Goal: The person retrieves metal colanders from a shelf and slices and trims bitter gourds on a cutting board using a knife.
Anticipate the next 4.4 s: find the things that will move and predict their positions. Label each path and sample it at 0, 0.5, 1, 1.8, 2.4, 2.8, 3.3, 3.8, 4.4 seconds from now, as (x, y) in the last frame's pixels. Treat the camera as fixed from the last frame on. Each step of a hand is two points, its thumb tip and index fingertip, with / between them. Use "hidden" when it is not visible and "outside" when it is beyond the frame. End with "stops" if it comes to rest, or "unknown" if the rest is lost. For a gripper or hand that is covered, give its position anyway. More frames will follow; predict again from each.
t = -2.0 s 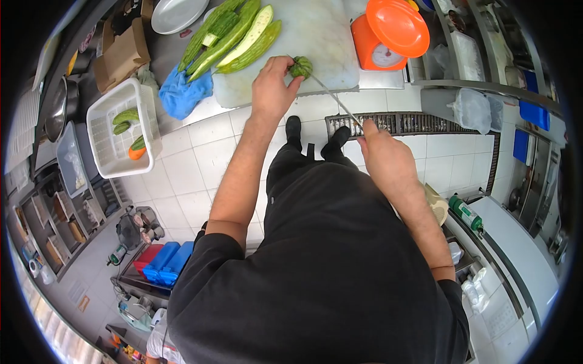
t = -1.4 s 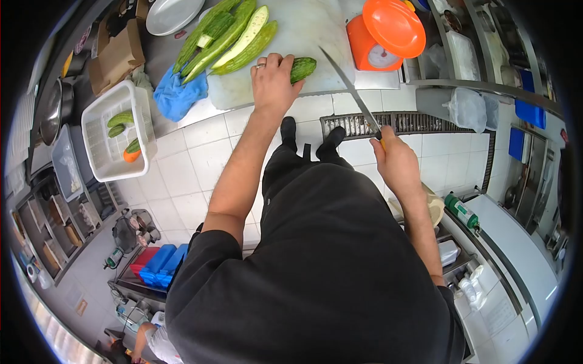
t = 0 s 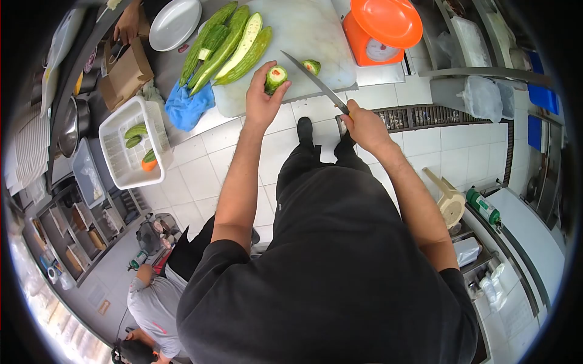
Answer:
knife with orange handle: (327, 91) (325, 95) (328, 95) (356, 91) (318, 47) (330, 57) stops
short bitter gourd chunk: (275, 79) (272, 69) (280, 71) (281, 66) (272, 64) (272, 64) (272, 64) (273, 64) (294, 67)
bitter gourd tip: (312, 66) (312, 66) (312, 66) (312, 66) (324, 75) (372, 139) (456, 128) (502, 137) hidden
left hand: (289, 83)/(273, 63) (285, 79)/(254, 63) (282, 84)/(272, 65) (294, 76)/(282, 52) (323, 88)/(321, 68) (359, 147)/(365, 118) (304, 87)/(297, 65) (280, 76)/(263, 56) (302, 81)/(289, 56)
right hand: (344, 117)/(353, 113) (340, 124)/(350, 121) (350, 130)/(360, 127) (365, 129)/(375, 126) (342, 80)/(347, 68) (379, 125)/(371, 127) (464, 126)/(456, 123) (503, 146)/(495, 135) (385, 92)/(393, 77)

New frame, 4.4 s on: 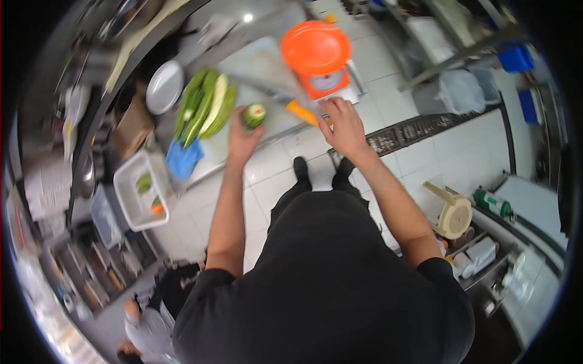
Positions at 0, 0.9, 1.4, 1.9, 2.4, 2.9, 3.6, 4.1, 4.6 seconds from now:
knife with orange handle: (281, 98) (286, 122) (280, 134) (282, 136) (289, 132) (288, 132) (287, 130) (288, 134) (280, 146)
left hand: (260, 126)/(245, 107) (268, 126)/(248, 110) (261, 126)/(245, 114) (260, 125)/(248, 113) (265, 124)/(250, 111) (266, 124)/(251, 111) (254, 136)/(246, 119) (250, 138)/(244, 123) (250, 139)/(242, 129)
right hand: (324, 117)/(327, 101) (306, 148)/(314, 143) (304, 163)/(312, 156) (304, 165)/(312, 159) (303, 154)/(311, 149) (303, 154)/(310, 148) (300, 153)/(309, 147) (305, 161)/(315, 157) (299, 171)/(307, 165)

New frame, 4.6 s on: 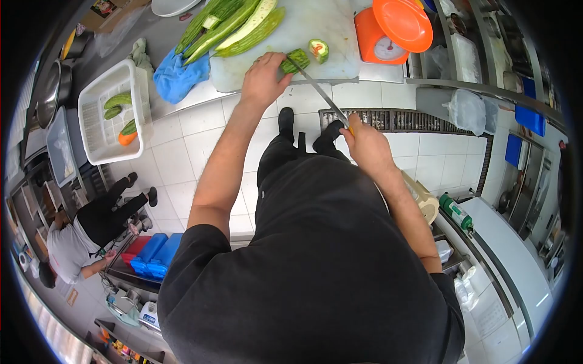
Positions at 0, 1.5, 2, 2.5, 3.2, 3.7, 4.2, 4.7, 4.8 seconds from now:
knife with orange handle: (323, 95) (314, 90) (356, 80) (337, 34) stops
short bitter gourd chunk: (294, 62) (295, 60) (300, 57) (288, 68) (436, 137) hidden hidden hidden hidden
left hand: (289, 74)/(284, 59) (290, 72)/(283, 55) (302, 67)/(292, 45) (298, 80)/(289, 57) (359, 128)/(362, 105) (333, 127)/(325, 105) (211, 96)/(202, 81) (121, 108)/(120, 89) (120, 104)/(119, 86)
right hand: (345, 131)/(354, 127) (332, 126)/(341, 121) (359, 120)/(370, 120) (346, 68)/(358, 56) (463, 142)/(454, 131) (404, 125)/(401, 127) (306, 119)/(308, 112) (310, 47)/(330, 35) (311, 51)/(340, 35)

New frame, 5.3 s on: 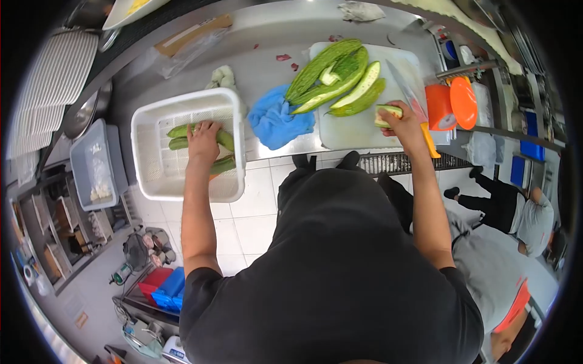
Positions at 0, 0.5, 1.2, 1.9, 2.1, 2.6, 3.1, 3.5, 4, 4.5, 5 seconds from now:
knife with orange handle: (415, 107) (415, 107) (415, 109) (427, 168) (421, 171) (414, 169) (410, 170) (406, 163) (408, 169) (395, 158) (404, 150)
split bitter gourd piece with red seeds: (388, 116) (270, 70) (260, 64) stops
long curved bitter gourd: (202, 131) (170, 121) (368, 136) (384, 115) (401, 128) (401, 127) (401, 128) (402, 126) (408, 140) (405, 140) (410, 136)
left hand: (210, 141)/(220, 126) (173, 127)/(170, 106) (379, 138)/(388, 111) (385, 125)/(387, 103) (400, 136)/(408, 119) (407, 143)/(407, 117) (408, 141)/(407, 117) (409, 142)/(407, 117) (406, 152)/(404, 126) (401, 153)/(402, 129) (403, 139)/(400, 112)
right hand: (378, 109)/(382, 106) (298, 72)/(307, 61) (422, 128)/(429, 118) (426, 197)/(426, 198) (425, 200)/(424, 203) (424, 186)/(417, 187) (419, 187)/(412, 189) (414, 173)/(409, 178) (414, 182)/(410, 190) (404, 171)/(399, 172) (410, 169)/(403, 170)

